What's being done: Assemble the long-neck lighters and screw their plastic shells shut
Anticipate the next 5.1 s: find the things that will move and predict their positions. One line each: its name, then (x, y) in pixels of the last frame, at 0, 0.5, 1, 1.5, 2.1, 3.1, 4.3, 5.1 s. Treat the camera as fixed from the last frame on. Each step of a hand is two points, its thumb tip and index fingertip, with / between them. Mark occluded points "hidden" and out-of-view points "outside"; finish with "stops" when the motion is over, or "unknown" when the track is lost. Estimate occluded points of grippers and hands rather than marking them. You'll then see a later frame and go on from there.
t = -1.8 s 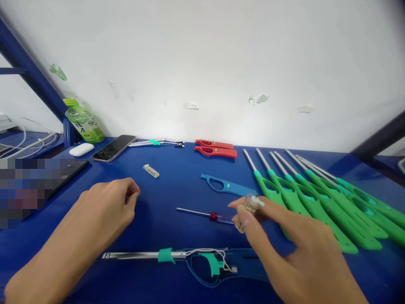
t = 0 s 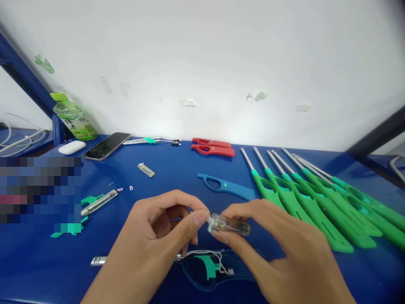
clear lighter fuel tank: (230, 225) (227, 225) (220, 225) (220, 228) (220, 234) (227, 220) (239, 221) (222, 224)
small pinkish-white plastic valve lever: (208, 219) (208, 223) (206, 222) (205, 226) (209, 237) (201, 219) (244, 200) (217, 213)
left hand: (215, 215)/(207, 219) (214, 219)/(206, 229) (211, 220)/(200, 237) (210, 225)/(201, 243) (199, 228)/(197, 248) (203, 207)/(194, 236) (204, 209)/(196, 244) (197, 227)/(209, 215)
right hand: (221, 227)/(227, 223) (224, 224)/(218, 218) (225, 224)/(213, 216) (224, 229)/(209, 218) (229, 228)/(209, 217) (230, 219)/(225, 212) (235, 229)/(224, 228) (225, 237)/(217, 232)

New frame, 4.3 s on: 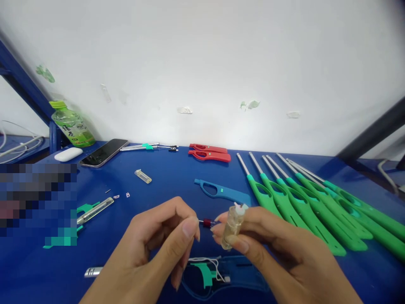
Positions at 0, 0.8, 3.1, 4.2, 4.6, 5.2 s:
clear lighter fuel tank: (233, 227) (216, 230) hidden hidden hidden (249, 268)
small pinkish-white plastic valve lever: (237, 206) (212, 219) hidden hidden hidden (234, 267)
left hand: (199, 215)/(191, 251) (192, 234)/(204, 222) unknown
right hand: (229, 235)/(218, 234) (220, 243)/(212, 239) unknown

